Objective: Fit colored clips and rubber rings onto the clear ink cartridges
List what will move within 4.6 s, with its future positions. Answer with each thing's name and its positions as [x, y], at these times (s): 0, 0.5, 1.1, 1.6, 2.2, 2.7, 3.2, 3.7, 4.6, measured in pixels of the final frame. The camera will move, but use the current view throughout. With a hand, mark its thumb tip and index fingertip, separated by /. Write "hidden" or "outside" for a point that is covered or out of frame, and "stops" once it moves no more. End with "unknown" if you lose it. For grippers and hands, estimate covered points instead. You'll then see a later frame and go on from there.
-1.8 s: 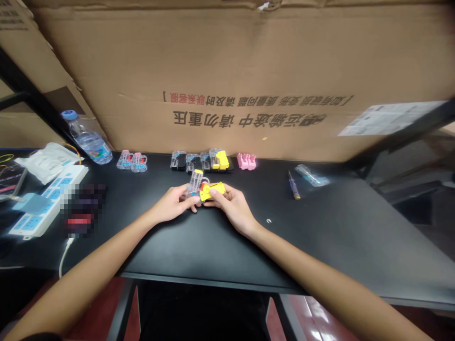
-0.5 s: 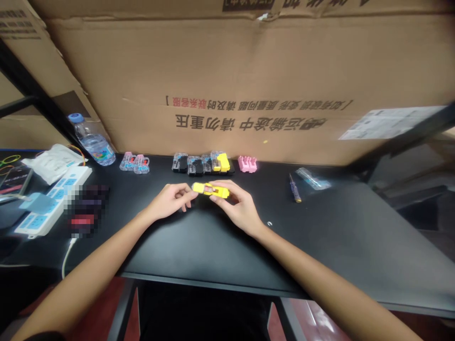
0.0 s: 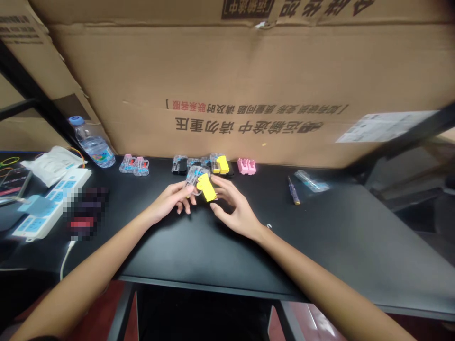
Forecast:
clear ink cartridge: [194, 177] [198, 179] [195, 187] [198, 181] [200, 176] [198, 180] [199, 173] [199, 164] [199, 164]
yellow clip: [206, 188] [213, 183] [204, 195] [208, 188] [212, 183] [207, 187] [206, 175] [206, 165] [206, 165]
clear ink cartridge: [128, 164] [128, 164] [128, 164] [128, 164] [128, 164] [128, 164] [128, 164] [128, 164] [138, 167]
left hand: [196, 187]/[197, 195] [196, 192]/[194, 197] [203, 207]/[201, 205] [201, 197]/[195, 204] [199, 194]/[195, 200] [204, 199]/[197, 208] [194, 192]/[196, 187] [193, 196]/[197, 189] [168, 182]/[164, 168]
right hand: [213, 203]/[208, 180] [219, 187]/[217, 179] [205, 204]/[202, 199] [212, 195]/[216, 177] [215, 192]/[221, 172] [209, 197]/[213, 186] [211, 183]/[207, 180] [213, 184]/[206, 174] [215, 190]/[209, 188]

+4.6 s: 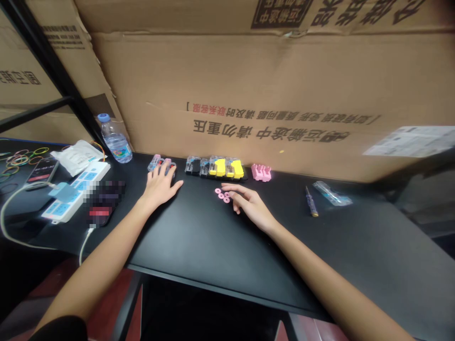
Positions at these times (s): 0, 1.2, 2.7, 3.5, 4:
clear ink cartridge: [155, 164] [189, 196] [190, 193] [192, 193] [185, 184]
pink clip: [257, 172] [257, 172] [258, 172] [260, 183] [219, 193]
left hand: [181, 181]/[177, 167] [194, 192]/[194, 194] [198, 193]/[199, 194] [200, 195]/[200, 196] [219, 207]/[222, 185]
right hand: [228, 192]/[222, 191] [224, 194]/[219, 193] [258, 184]/[258, 168] [259, 186]/[257, 173] [220, 198]/[224, 189]

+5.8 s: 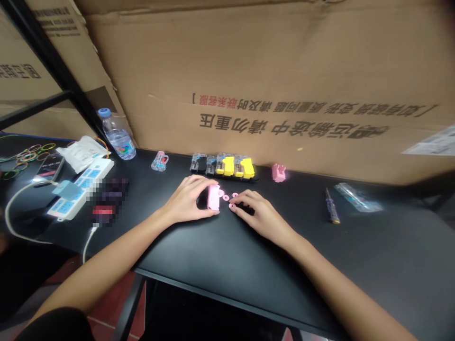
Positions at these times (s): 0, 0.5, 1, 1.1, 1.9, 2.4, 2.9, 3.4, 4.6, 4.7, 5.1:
pink clip: [213, 197] [216, 200] [217, 202] [217, 202] [219, 207] [218, 201] [219, 201] [220, 204] [208, 187] [207, 186] [221, 201]
pink rubber ring: [231, 206] [242, 200] [233, 200] [229, 200] [228, 203] hidden hidden hidden hidden hidden hidden
left hand: [217, 211]/[220, 186] [219, 214]/[221, 190] [220, 218]/[222, 190] [221, 220]/[223, 190] [219, 218]/[227, 196] [218, 215]/[222, 189] [220, 214]/[223, 189] [220, 212]/[226, 194] [209, 197]/[210, 176] [209, 197]/[208, 175] [222, 212]/[222, 189]
right hand: [232, 207]/[229, 205] [238, 198]/[240, 200] [233, 201]/[239, 202] [230, 203]/[235, 200] [229, 201]/[232, 196] [236, 198]/[230, 196] [237, 196]/[233, 194] [231, 203]/[228, 198] [224, 210]/[218, 191] [221, 213]/[216, 192] [222, 209]/[217, 194]

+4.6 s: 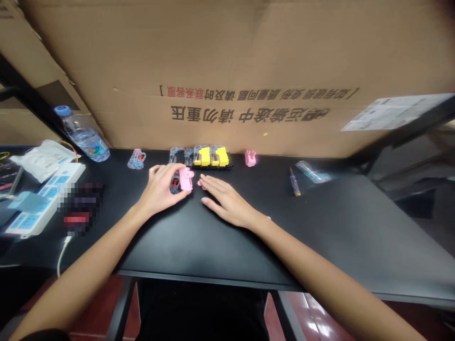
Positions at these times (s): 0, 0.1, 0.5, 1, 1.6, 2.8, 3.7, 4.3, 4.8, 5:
clear ink cartridge: [175, 184] [175, 184] [173, 183] [171, 183] [186, 189] [194, 189] [196, 189] [193, 175] [195, 174] [197, 172]
pink clip: [186, 179] [185, 179] [199, 191] [222, 182] [227, 179] [211, 192] [212, 189] [204, 183] [205, 184] [214, 176]
left hand: [188, 189]/[186, 169] [189, 189]/[185, 167] [200, 201]/[198, 179] [180, 195]/[179, 167] [193, 201]/[190, 173] [197, 199]/[202, 179] [197, 194]/[201, 173] [198, 191]/[193, 195] [198, 190]/[192, 195] [194, 186]/[191, 191]
right hand: [203, 199]/[197, 183] [201, 203]/[196, 183] [200, 198]/[195, 184] [214, 181]/[211, 180] [218, 177]/[221, 174] [205, 196]/[203, 193] [206, 189]/[206, 183] [206, 190]/[201, 183] [211, 185]/[209, 186] [216, 180]/[213, 182]

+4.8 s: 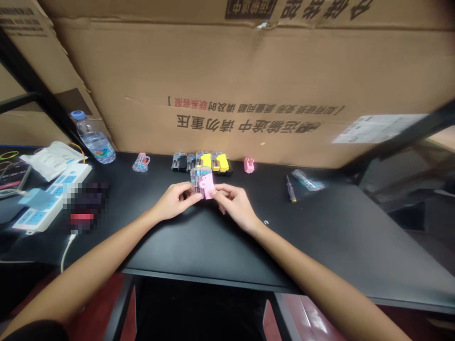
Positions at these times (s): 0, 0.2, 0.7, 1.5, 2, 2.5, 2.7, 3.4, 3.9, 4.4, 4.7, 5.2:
clear ink cartridge: [198, 177] [200, 175] [198, 177] [179, 161] stops
clear ink cartridge: [141, 163] [141, 163] [141, 163] [141, 163] [141, 163] [145, 164] [147, 164] [167, 179] stops
pink clip: [208, 187] [216, 179] [206, 185] [188, 163] stops
pink clip: [249, 165] [249, 165] [249, 165] [249, 165] [249, 165] [249, 165] [249, 170] [212, 190] [209, 197] [200, 195] stops
left hand: [201, 192]/[194, 198] [197, 188]/[193, 193] [201, 196]/[196, 199] [184, 168]/[182, 177] [186, 171]/[182, 179] [151, 167]/[151, 161] [153, 172]/[153, 169] [206, 201]/[204, 181] [206, 193]/[203, 198] [201, 188]/[196, 193] [205, 197]/[197, 195] [205, 197]/[197, 198]
right hand: [213, 187]/[211, 189] [218, 183]/[215, 185] [209, 190]/[206, 191] [201, 204]/[196, 203] [205, 202]/[200, 204] [247, 174]/[248, 163] [248, 176]/[250, 172] [215, 189]/[216, 177] [212, 194]/[208, 187] [211, 194]/[211, 193] [210, 198]/[212, 197] [209, 196]/[212, 196]

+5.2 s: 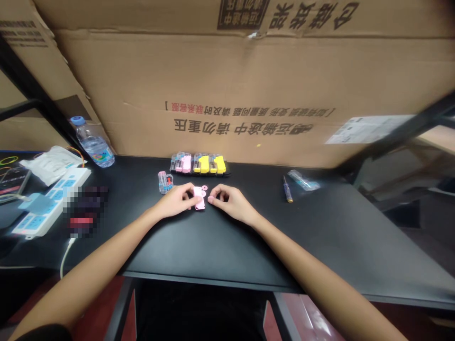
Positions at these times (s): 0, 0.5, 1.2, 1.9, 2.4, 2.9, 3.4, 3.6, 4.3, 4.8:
pink rubber ring: [205, 188] [205, 188] [205, 188] [205, 188] [205, 188] [205, 188] [205, 188] [205, 188] [205, 188] [212, 195]
left hand: [203, 199]/[195, 199] [205, 203]/[198, 202] [207, 203]/[199, 204] [199, 196]/[207, 193] [200, 202]/[207, 203] [201, 201]/[206, 204] [201, 203]/[205, 205] [201, 203]/[205, 205] [205, 196]/[200, 189] [200, 194]/[201, 185]
right hand: [207, 198]/[210, 198] [205, 196]/[205, 195] [205, 198]/[205, 197] [208, 193]/[210, 189] [208, 195]/[213, 195] [209, 195]/[214, 192] [207, 194]/[208, 192] [207, 195]/[211, 192] [208, 192]/[203, 188] [212, 196]/[203, 195]

